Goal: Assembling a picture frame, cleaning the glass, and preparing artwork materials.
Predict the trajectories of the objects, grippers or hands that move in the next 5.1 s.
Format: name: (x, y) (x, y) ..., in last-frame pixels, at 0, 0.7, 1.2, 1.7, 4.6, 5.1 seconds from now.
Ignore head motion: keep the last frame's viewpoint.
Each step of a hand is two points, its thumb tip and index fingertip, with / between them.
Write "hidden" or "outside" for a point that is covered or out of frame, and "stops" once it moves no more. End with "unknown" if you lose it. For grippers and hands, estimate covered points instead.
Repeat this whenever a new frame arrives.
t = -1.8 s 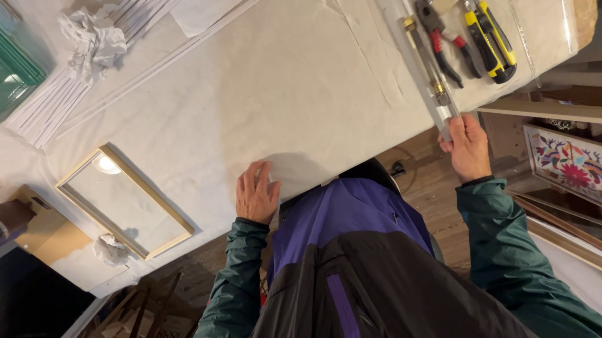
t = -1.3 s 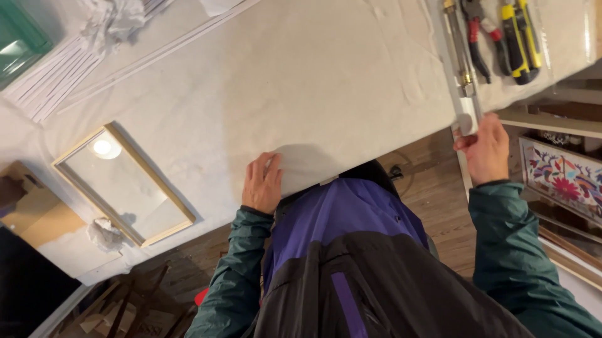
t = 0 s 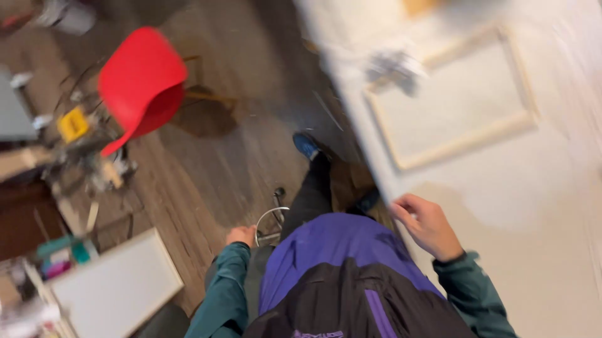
red plastic chair: (141, 84) (141, 84) (131, 70) outside hidden hidden
left hand: (258, 225)/(252, 230) (211, 189)/(211, 188) (223, 206)/(221, 209) (154, 168)/(158, 170) unknown
right hand: (392, 208)/(393, 208) (155, 112)/(166, 123) (178, 79)/(181, 79) outside outside unknown

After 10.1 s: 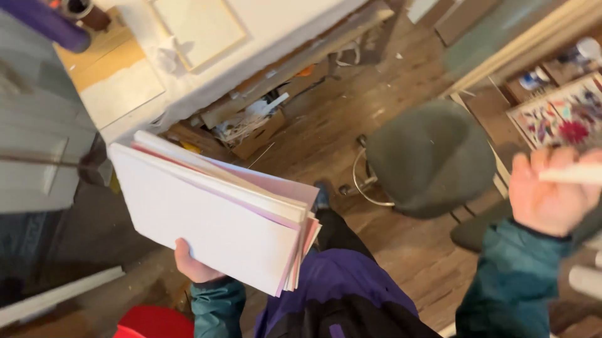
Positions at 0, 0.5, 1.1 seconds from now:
stack of paper sheets: (214, 214) (175, 112) outside
long white strip: (574, 175) outside outside
left hand: (182, 240)/(197, 207) (157, 122)/(172, 115) outside
right hand: (569, 169)/(573, 178) (320, 30)/(320, 30) outside

